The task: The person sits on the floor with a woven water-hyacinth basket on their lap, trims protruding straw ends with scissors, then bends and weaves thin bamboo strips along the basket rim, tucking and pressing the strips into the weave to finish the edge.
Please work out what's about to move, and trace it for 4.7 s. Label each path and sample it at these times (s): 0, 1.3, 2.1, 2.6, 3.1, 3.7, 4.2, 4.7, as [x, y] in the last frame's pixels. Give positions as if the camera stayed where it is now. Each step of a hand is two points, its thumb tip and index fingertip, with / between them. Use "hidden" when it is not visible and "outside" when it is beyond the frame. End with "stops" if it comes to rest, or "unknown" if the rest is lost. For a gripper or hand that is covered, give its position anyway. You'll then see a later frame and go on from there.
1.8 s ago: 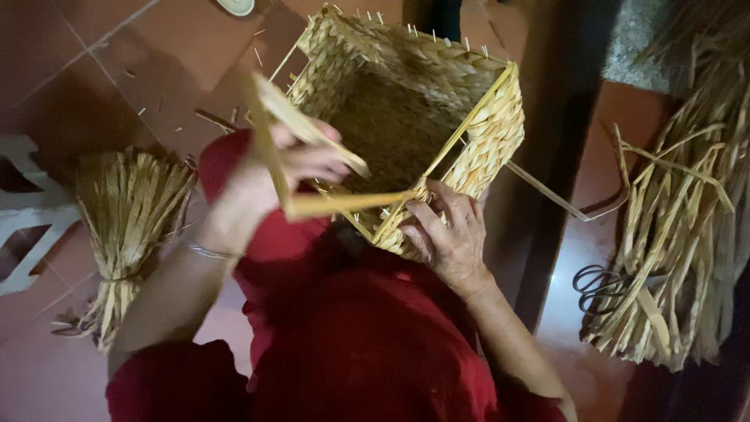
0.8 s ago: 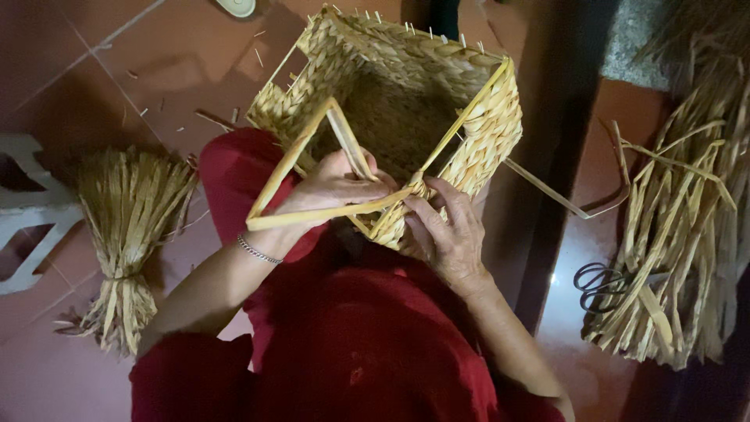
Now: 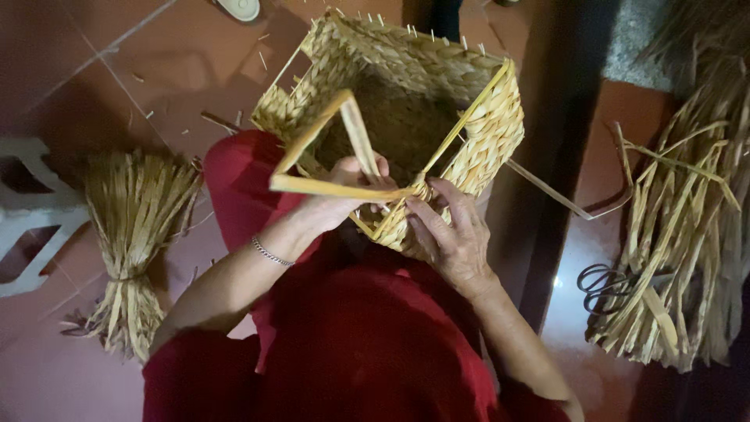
long flat straw weaving strip: [308, 136] [331, 129] [310, 166] [294, 147] [296, 172] [306, 183] [315, 207] [311, 220]
left hand: [391, 187]/[385, 178] [411, 193]/[402, 192] [395, 202]/[399, 200] [388, 190]/[388, 190] [390, 196]/[394, 191] [394, 189]/[398, 189] [395, 211]/[396, 196] [389, 216]/[391, 174]
right hand: [412, 220]/[411, 200] [414, 217]/[417, 206] [411, 225]/[417, 206] [407, 208]/[426, 204] [408, 205]/[429, 200] [407, 210]/[418, 201] stops

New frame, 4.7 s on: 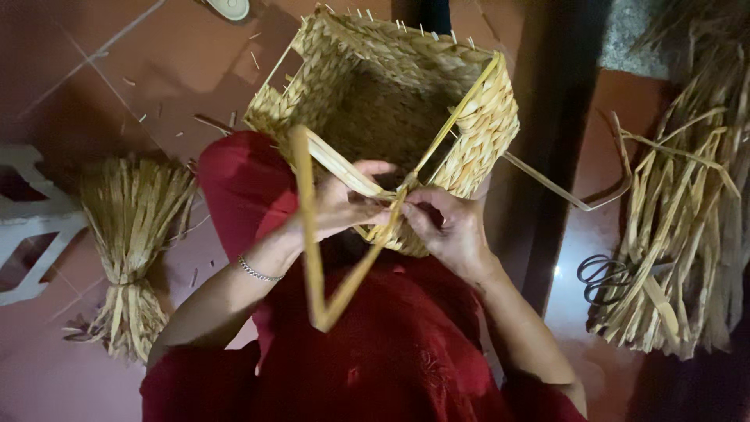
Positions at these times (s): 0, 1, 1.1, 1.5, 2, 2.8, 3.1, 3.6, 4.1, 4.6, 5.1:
long flat straw weaving strip: [308, 220] [327, 210] [326, 208] [410, 211] [491, 278] [444, 240] [436, 261] [435, 269] [299, 208] [217, 143] [182, 111]
left hand: [387, 214]/[388, 171] [398, 211]/[406, 191] [401, 212]/[404, 186] [395, 215]/[396, 153] [402, 211]/[395, 179] [407, 204]/[400, 175] [400, 203]/[401, 182] [401, 204]/[399, 175] [312, 175]/[329, 174] [157, 122]/[172, 125] [134, 86]/[18, 55]
right hand: [409, 210]/[417, 200] [441, 224]/[436, 229] [426, 226]/[433, 244] [489, 301]/[491, 320] outside/[654, 403] [426, 233]/[433, 224] [415, 242]/[428, 255] [414, 256]/[416, 264] [423, 200]/[438, 182] [416, 201]/[433, 181] [413, 198]/[433, 193]

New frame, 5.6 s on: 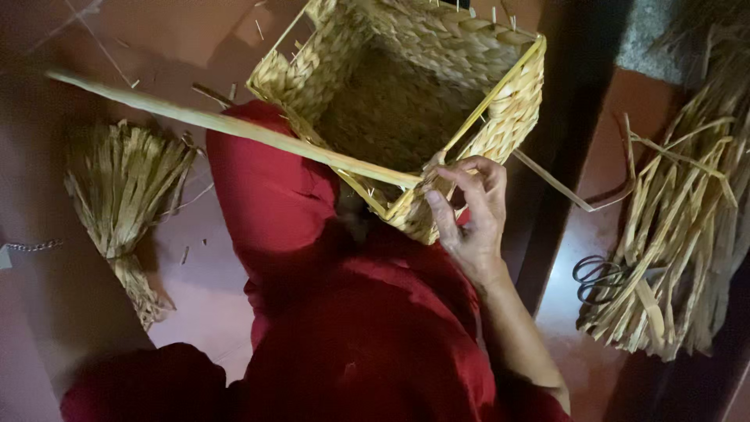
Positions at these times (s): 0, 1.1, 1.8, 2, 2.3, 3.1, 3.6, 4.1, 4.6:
long flat straw weaving strip: [187, 115] [337, 208] [340, 183] [327, 178] [350, 194] [346, 198] [330, 201] [350, 202] [400, 215]
left hand: [64, 55]/[17, 7] [378, 187]/[379, 179] [384, 180]/[384, 172] [384, 184]/[385, 176] [388, 199]/[389, 188] [397, 195]/[398, 188] [397, 198]/[397, 182] [391, 182]/[393, 186] [397, 201]/[389, 194]
right hand: [428, 192]/[441, 168] [439, 185]/[432, 150] [412, 207]/[419, 201] [410, 209]/[417, 205] [408, 206]/[419, 201] [406, 207]/[413, 197] [404, 213]/[406, 202] [419, 221]/[423, 219] [463, 274]/[467, 274]

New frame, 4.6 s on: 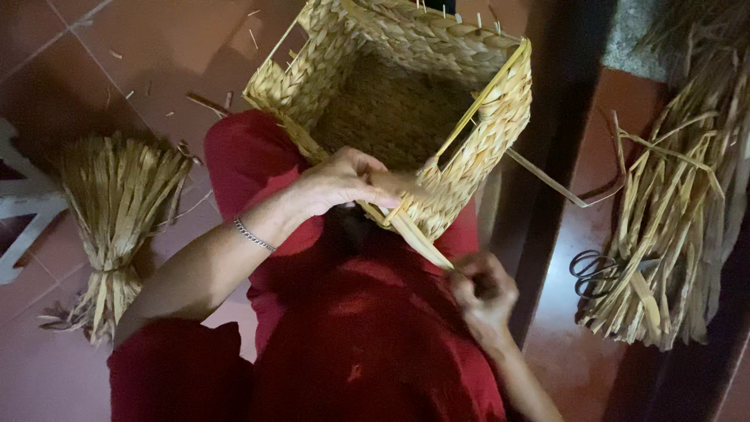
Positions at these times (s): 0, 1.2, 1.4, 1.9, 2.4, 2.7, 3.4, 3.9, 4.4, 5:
long flat straw weaving strip: [398, 217] [448, 250] [434, 263] [433, 279] [430, 308] [418, 296] [395, 201] [292, 82] [255, 62] [214, 80]
left hand: [395, 204]/[387, 197] [403, 201]/[387, 195] [399, 204]/[386, 204] [404, 199]/[389, 200] [390, 219]/[404, 198] [377, 238]/[385, 218] [352, 157]/[361, 152] [256, 25]/[270, 39] outside [145, 22]/[148, 30]
right hand: [462, 273]/[466, 273] [413, 236]/[419, 228] [404, 249]/[426, 260] [406, 252]/[412, 270] [412, 259]/[392, 257] [411, 202]/[406, 170] [402, 208]/[395, 181] [407, 201]/[397, 182] [398, 234]/[413, 213] [393, 222]/[407, 219]

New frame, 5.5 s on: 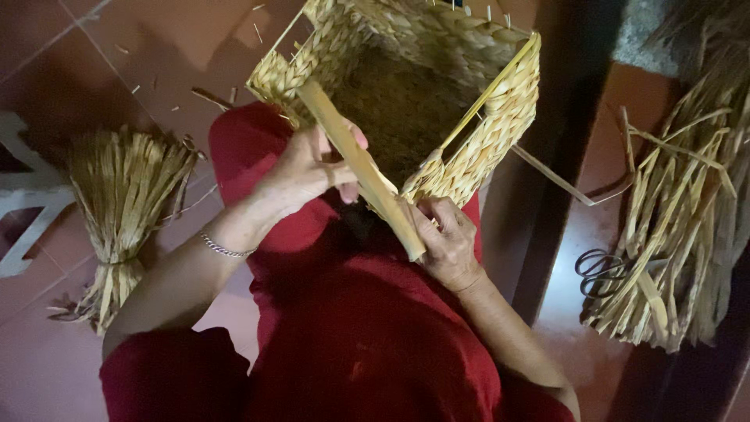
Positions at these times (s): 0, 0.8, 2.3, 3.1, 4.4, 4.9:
woven water-hyacinth basket: [398, 100] [394, 104] [392, 109] [388, 111] [393, 115] [389, 106]
long flat straw weaving strip: [357, 162] [381, 144] [383, 129] [453, 255] [416, 294] [373, 233]
left hand: [366, 166]/[362, 147] [390, 195]/[389, 174] [396, 167]/[397, 161] [385, 197]/[390, 181] [384, 244]/[369, 185] [360, 187]/[359, 156]
right hand: [405, 221]/[406, 200] [405, 218]/[411, 199] [420, 189]/[419, 184] [518, 325]/[523, 328] [398, 304]/[412, 300] [420, 235]/[447, 191]

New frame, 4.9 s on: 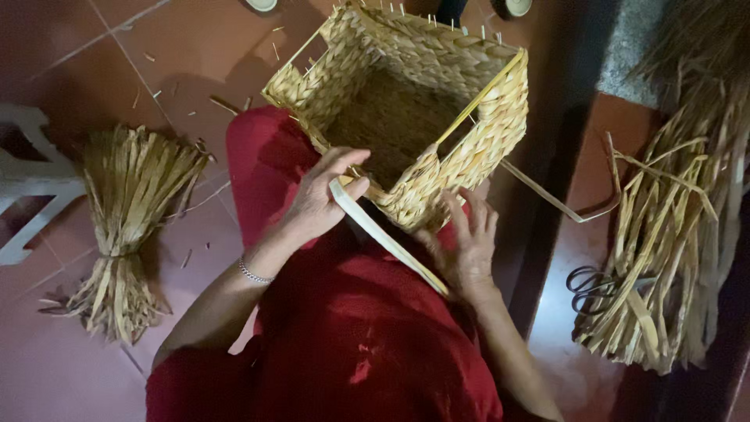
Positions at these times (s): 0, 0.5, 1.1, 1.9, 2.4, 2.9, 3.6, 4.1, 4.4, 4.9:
woven water-hyacinth basket: [396, 113] [410, 92] [426, 73] [453, 79] [455, 72] [449, 79] [450, 79] [445, 81] [448, 83] [452, 82]
long flat straw weaving strip: [375, 231] [378, 194] [475, 166] outside [358, 4] [506, 32] [541, 10] [573, 32] [552, 22] [558, 39]
left hand: [365, 186]/[366, 159] [370, 143]/[369, 147] [430, 29]/[452, 56] outside outside [493, 46]/[496, 57] [519, 87]/[516, 65] [517, 101]/[519, 76] [522, 93]/[522, 75] [524, 98]/[525, 90]
right hand: [419, 237]/[446, 195] [434, 203]/[475, 165] [536, 101]/[560, 63] [526, 110]/[551, 71] [528, 105]/[554, 72] [528, 108]/[562, 93] [527, 112]/[554, 111] [526, 117]/[549, 111] [521, 115]/[548, 110] [519, 116]/[543, 106]

